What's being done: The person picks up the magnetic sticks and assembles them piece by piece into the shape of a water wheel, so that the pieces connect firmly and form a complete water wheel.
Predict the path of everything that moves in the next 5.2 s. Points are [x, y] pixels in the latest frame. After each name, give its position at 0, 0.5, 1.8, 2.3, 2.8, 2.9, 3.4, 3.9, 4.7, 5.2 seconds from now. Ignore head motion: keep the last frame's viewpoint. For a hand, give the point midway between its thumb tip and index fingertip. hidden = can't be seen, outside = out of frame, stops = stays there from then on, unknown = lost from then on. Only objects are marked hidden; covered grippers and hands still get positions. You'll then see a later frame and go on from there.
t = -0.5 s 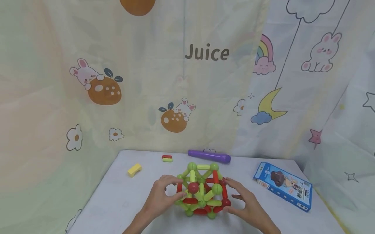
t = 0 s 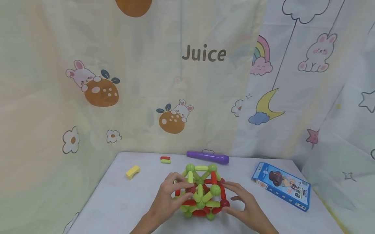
light green magnetic stick: [165, 161] [165, 161] [167, 170] [200, 186] [203, 189] stops
red magnetic stick: [165, 158] [165, 158] [165, 158] [165, 158] [165, 158] [165, 158] [165, 158] [165, 158] [164, 191] [192, 230]
left hand: [196, 191] [173, 170] [166, 173] [197, 188] [201, 193] [201, 193] [194, 180] [165, 157] [163, 193] outside
right hand: [223, 195] [224, 195] [223, 195] [224, 196] [222, 196] [221, 196] [224, 195] [224, 200] stops

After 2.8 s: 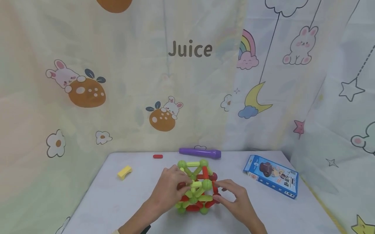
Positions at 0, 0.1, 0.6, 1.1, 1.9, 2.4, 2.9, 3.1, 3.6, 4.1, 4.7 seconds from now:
red magnetic stick: [158, 156] [158, 156] [158, 156] [158, 156] [158, 190] [187, 226] [192, 227] [194, 228] [195, 227] [215, 212] [214, 192]
left hand: [194, 188] [194, 189] [186, 176] [157, 156] [156, 192] [188, 231] unknown
right hand: [215, 190] [213, 190] [216, 189] [217, 194] [217, 194] [218, 197] [222, 205] [214, 221] outside [215, 215] [215, 194]

